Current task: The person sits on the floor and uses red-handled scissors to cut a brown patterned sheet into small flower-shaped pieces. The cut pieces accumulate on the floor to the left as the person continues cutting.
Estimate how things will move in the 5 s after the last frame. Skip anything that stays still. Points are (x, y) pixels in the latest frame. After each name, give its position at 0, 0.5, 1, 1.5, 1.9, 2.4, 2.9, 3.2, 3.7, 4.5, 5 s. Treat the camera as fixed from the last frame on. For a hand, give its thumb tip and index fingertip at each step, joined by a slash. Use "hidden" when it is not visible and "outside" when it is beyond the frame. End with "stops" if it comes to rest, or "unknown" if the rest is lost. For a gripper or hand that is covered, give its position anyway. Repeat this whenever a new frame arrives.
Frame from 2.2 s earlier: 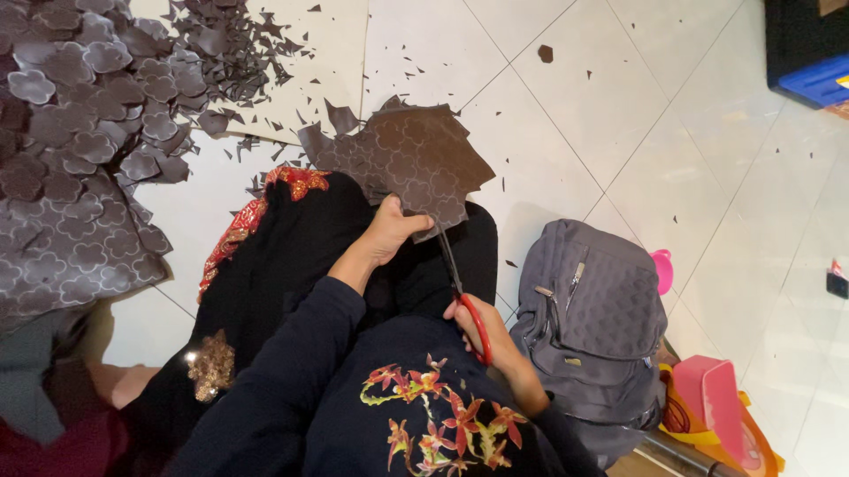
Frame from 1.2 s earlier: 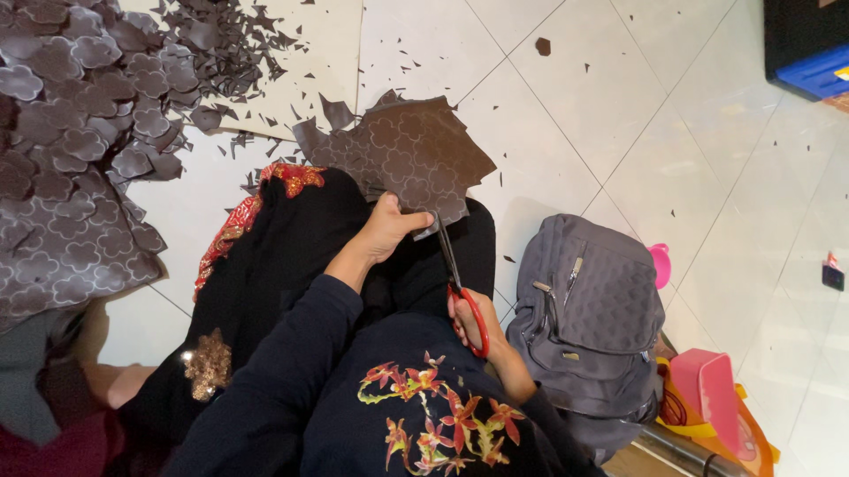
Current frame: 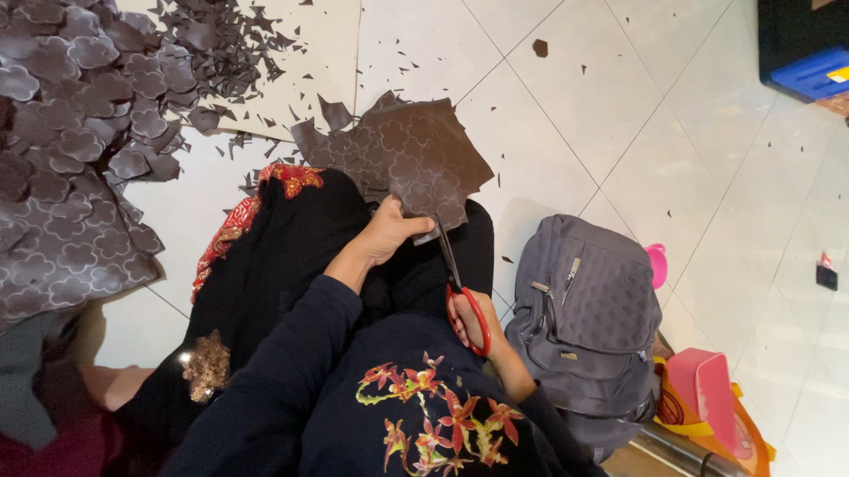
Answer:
red-handled scissors: (458, 286) (459, 285) (459, 286) (458, 280) (493, 292) (506, 318) (512, 334) (509, 334) stops
brown flower-patterned sheet: (430, 160) (436, 165) (436, 165) (434, 174) (417, 172) (447, 202) (467, 215) (470, 220) (475, 221) (484, 225) (484, 228)
left hand: (443, 216)/(445, 192) (446, 221)/(448, 196) (447, 220)/(441, 193) (443, 211)/(432, 183) (426, 205)/(418, 173) (441, 244)/(443, 199) (449, 262)/(456, 215) (454, 272)/(463, 219) (459, 275)/(467, 225) (467, 281)/(479, 230) (467, 286)/(482, 229)
right hand: (451, 282)/(451, 312) (457, 284)/(443, 309) (451, 282)/(450, 313) (453, 282)/(442, 305) (499, 307)/(479, 314) (528, 354)/(499, 347) (537, 372)/(505, 360) (531, 376)/(501, 362) (522, 378)/(501, 364) (515, 370)/(499, 358) (512, 369)/(509, 357)

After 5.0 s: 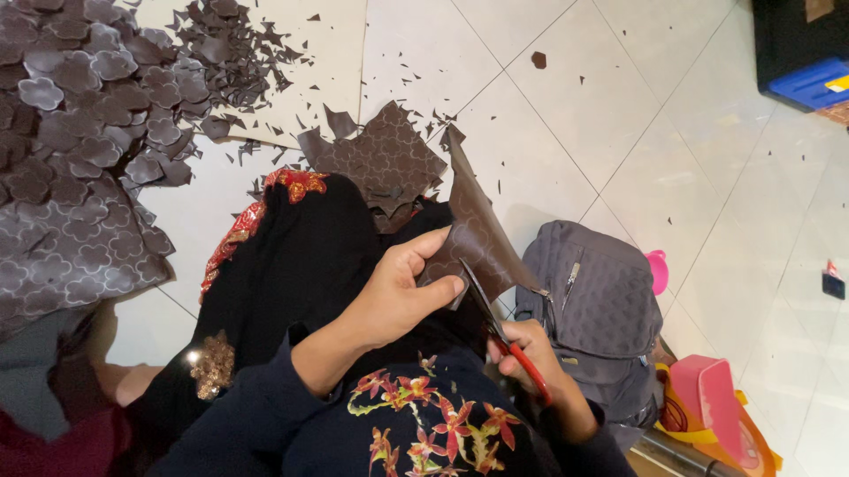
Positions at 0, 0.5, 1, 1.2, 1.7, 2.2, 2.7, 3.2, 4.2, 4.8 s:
red-handled scissors: (503, 337) (518, 329) (516, 330) (513, 333) (504, 328) (506, 333) (504, 338) (498, 328) (496, 331) (488, 324)
brown flower-patterned sheet: (480, 229) (486, 242) (485, 250) (482, 256) (452, 199) (476, 235) (477, 249) (473, 204) (485, 231) (491, 231)
left hand: (463, 286)/(478, 231) (459, 298)/(490, 263) (454, 302)/(495, 265) (445, 303)/(489, 275) (458, 271)/(467, 218) (451, 291)/(480, 241) (436, 298)/(471, 257) (462, 259)/(469, 219) (463, 264)/(461, 195) (468, 267)/(464, 196)
right hand: (508, 371)/(507, 361) (529, 365)/(529, 357) (529, 367)/(521, 356) (527, 368)/(527, 360) (508, 360)/(514, 356) (519, 367)/(506, 363) (516, 369)/(522, 365) (501, 355)/(489, 350) (496, 356)/(489, 356) (493, 348)/(482, 355)

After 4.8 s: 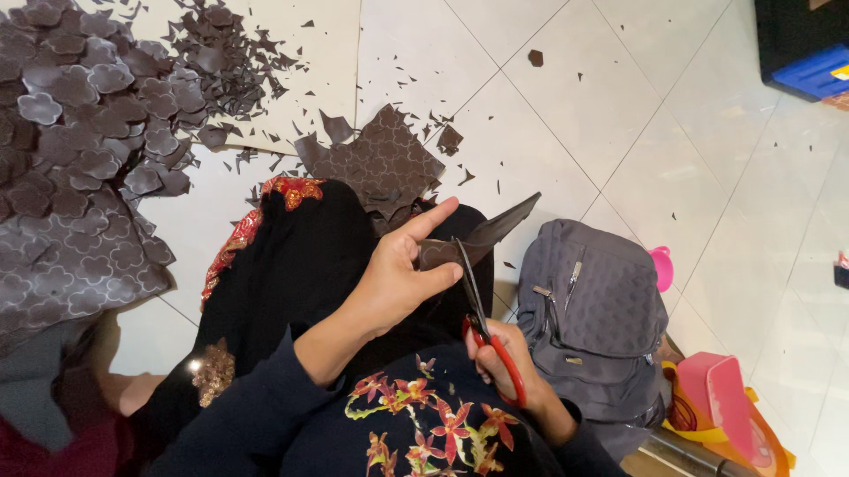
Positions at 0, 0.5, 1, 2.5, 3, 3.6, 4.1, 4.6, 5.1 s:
red-handled scissors: (483, 327) (481, 323) (514, 283) (525, 292) (518, 296) (496, 293) (626, 264) (632, 283) (644, 321)
brown flower-patterned sheet: (483, 237) (476, 242) (456, 250) (244, 122) (198, 224) (126, 327) (127, 300) (105, 298) (111, 297)
left hand: (460, 273)/(455, 203) (452, 272)/(447, 202) (411, 228)/(409, 209) (544, 269)/(527, 263) (257, 197)/(257, 190) (151, 299)/(130, 291) (108, 296)/(79, 298) (99, 293)/(70, 281) (99, 292)/(68, 281)
right hand: (488, 351)/(478, 357) (483, 342)/(477, 356) (495, 295)/(500, 291) (508, 289)/(535, 266) (504, 290)/(535, 268) (489, 290)/(514, 272) (594, 272)/(607, 266) (699, 320)/(700, 310) (675, 301)/(657, 274)

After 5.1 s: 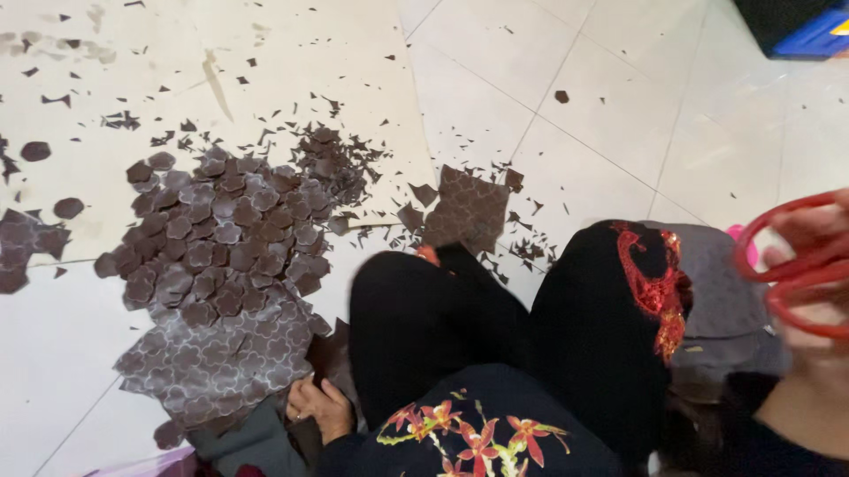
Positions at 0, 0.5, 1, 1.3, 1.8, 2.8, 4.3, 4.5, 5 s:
red-handled scissors: (803, 258) (721, 286) (525, 254) (541, 273) (593, 284) (610, 246) (649, 237) (660, 233) (682, 236)
brown flower-patterned sheet: (330, 363) (329, 348) (342, 354) (357, 357) (429, 262) (493, 257) (540, 255) (553, 279) (547, 270)
left hand: (322, 361)/(301, 356) (295, 334)/(273, 327) (322, 350)/(300, 344) (336, 353)/(315, 352) (393, 283)/(378, 259) (493, 317)/(469, 343) (530, 391)/(515, 305) (514, 331)/(510, 319) (522, 332)/(520, 325)
right hand: (826, 235)/(797, 223) (683, 297)/(673, 278) (510, 275)/(502, 268) (534, 290)/(529, 288) (585, 298)/(564, 298) (571, 280)/(580, 257) (591, 267)/(603, 248) (599, 259)/(604, 233) (613, 259)/(621, 233)

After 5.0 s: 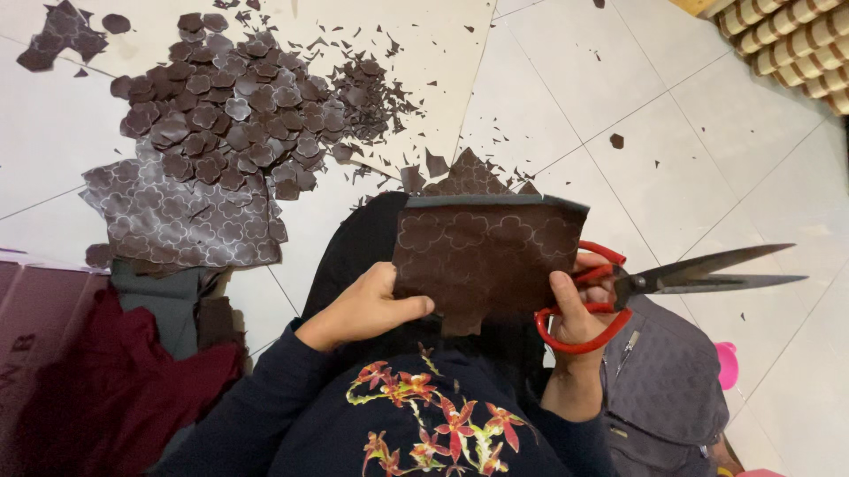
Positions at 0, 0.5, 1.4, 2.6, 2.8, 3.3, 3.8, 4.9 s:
red-handled scissors: (631, 285) (619, 281) (533, 292) (575, 284) (574, 277) (444, 252) (433, 243) (444, 243)
brown flower-patterned sheet: (486, 258) (471, 256) (418, 199) (471, 223) (456, 220) (379, 151) (396, 111) (407, 147)
left hand: (430, 303)/(434, 298) (421, 270)/(425, 280) (402, 251)/(408, 239) (402, 272)/(436, 239) (414, 294)/(442, 244) (394, 198)/(392, 173) (411, 180)/(410, 149) (423, 182)/(389, 130)
right hand: (555, 279)/(576, 258) (545, 281)/(563, 260) (494, 311)/(492, 296) (508, 278)/(523, 266) (500, 270)/(517, 242) (413, 234)/(412, 228) (427, 253)/(400, 243) (438, 256)/(419, 253)

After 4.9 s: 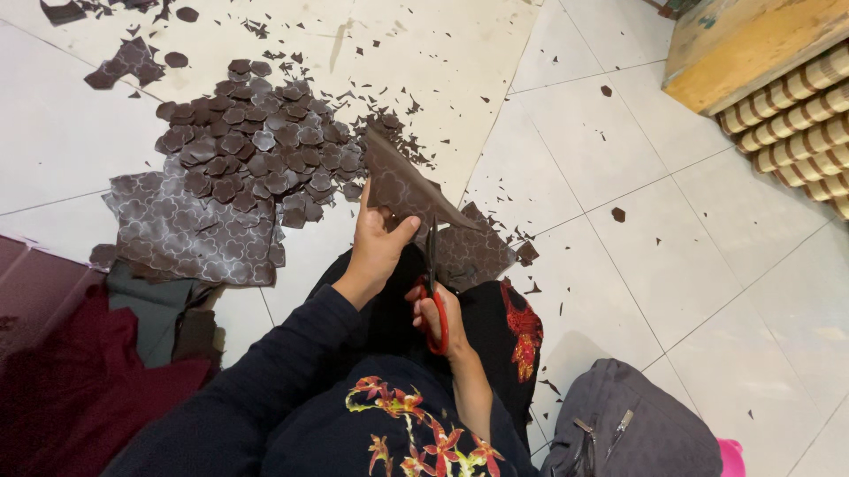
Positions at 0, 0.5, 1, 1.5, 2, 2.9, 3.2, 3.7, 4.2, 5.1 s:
brown flower-patterned sheet: (406, 187) (404, 186) (404, 188) (409, 192) (413, 196) (417, 200) (422, 202) stops
left hand: (417, 221)/(391, 169) (417, 228)/(376, 170) (418, 231)/(380, 171) (418, 232)/(400, 192) (419, 240)/(396, 190) (419, 245)/(391, 183) (421, 246)/(391, 183) (423, 248)/(398, 180) (423, 245)/(412, 202) (406, 255)/(397, 174)
right hand: (423, 295)/(408, 293) (420, 300)/(410, 297) (428, 307)/(419, 306) (431, 309)/(424, 311) (432, 302)/(415, 302) (434, 305)/(417, 306) (436, 303)/(418, 306) (436, 303)/(422, 306) (438, 304)/(427, 309) (437, 307)/(435, 315)

